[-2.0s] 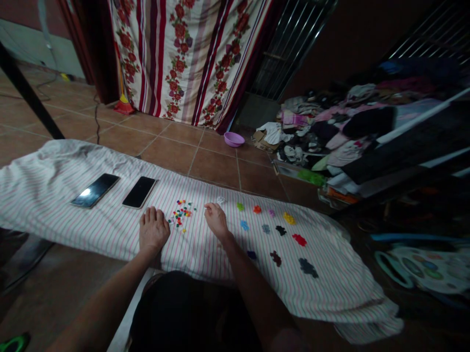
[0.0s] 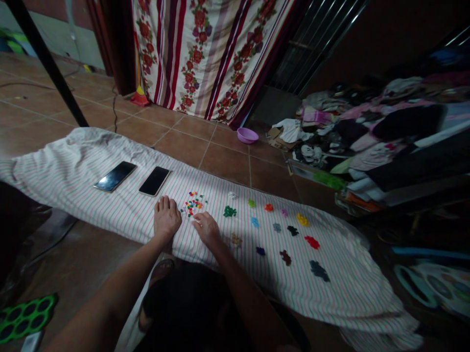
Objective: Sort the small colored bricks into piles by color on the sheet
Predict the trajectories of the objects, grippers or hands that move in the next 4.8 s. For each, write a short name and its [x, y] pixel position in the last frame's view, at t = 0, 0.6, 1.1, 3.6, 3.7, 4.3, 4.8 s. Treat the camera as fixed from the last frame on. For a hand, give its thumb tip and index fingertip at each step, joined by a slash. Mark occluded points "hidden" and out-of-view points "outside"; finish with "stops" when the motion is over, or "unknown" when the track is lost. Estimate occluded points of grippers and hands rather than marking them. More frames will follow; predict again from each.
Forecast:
small yellow brick: [192, 221] [194, 220] [227, 221] [303, 225] hidden hidden hidden
right hand: [194, 222]/[192, 219] [199, 225]/[193, 222] [229, 224]/[225, 222] [310, 235]/[301, 227] [308, 231]/[298, 224] [217, 212]/[210, 209] [202, 210]/[198, 207]

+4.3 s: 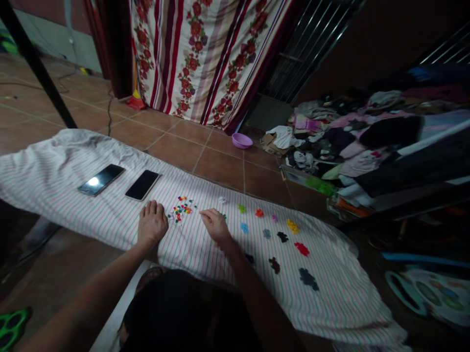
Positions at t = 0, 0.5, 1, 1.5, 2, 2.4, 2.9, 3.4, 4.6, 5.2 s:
small orange brick: hidden hidden [188, 212] [189, 213] [214, 217] [248, 219] [264, 218] [262, 218] hidden hidden
small dark green brick: [196, 207] [196, 207] [196, 207] [196, 207] [196, 207] [196, 207] [196, 207] [196, 207] [195, 204] [207, 204]
right hand: [206, 218]/[199, 214] [190, 215]/[187, 212] [190, 216]/[188, 215] [190, 216]/[188, 214] [215, 221]/[212, 218] [250, 223]/[246, 218] [266, 223]/[261, 217] [264, 222]/[262, 215] [198, 209]/[192, 206] [207, 206]/[204, 205]

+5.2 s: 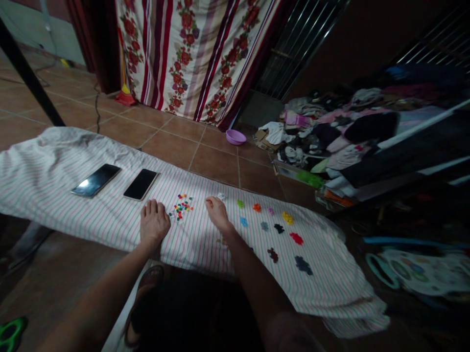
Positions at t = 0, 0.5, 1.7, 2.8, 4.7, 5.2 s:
small dark green brick: [207, 200] [219, 208] hidden hidden hidden hidden
small orange brick: hidden hidden [190, 207] [221, 204] hidden hidden
right hand: [208, 203]/[204, 202] [222, 210]/[217, 209] [191, 210]/[188, 208] [223, 208]/[218, 205] unknown

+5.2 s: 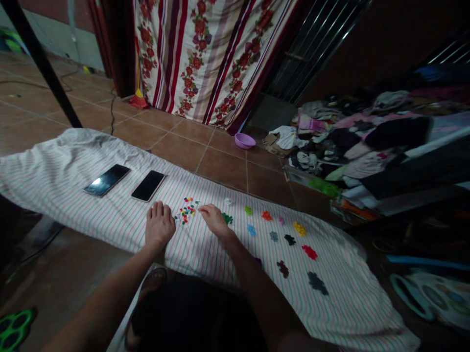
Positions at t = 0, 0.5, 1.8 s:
small red-orange brick: hidden [194, 208] [220, 208]
right hand: [203, 212]/[197, 212] [196, 212]/[191, 210] [219, 212]/[218, 209]

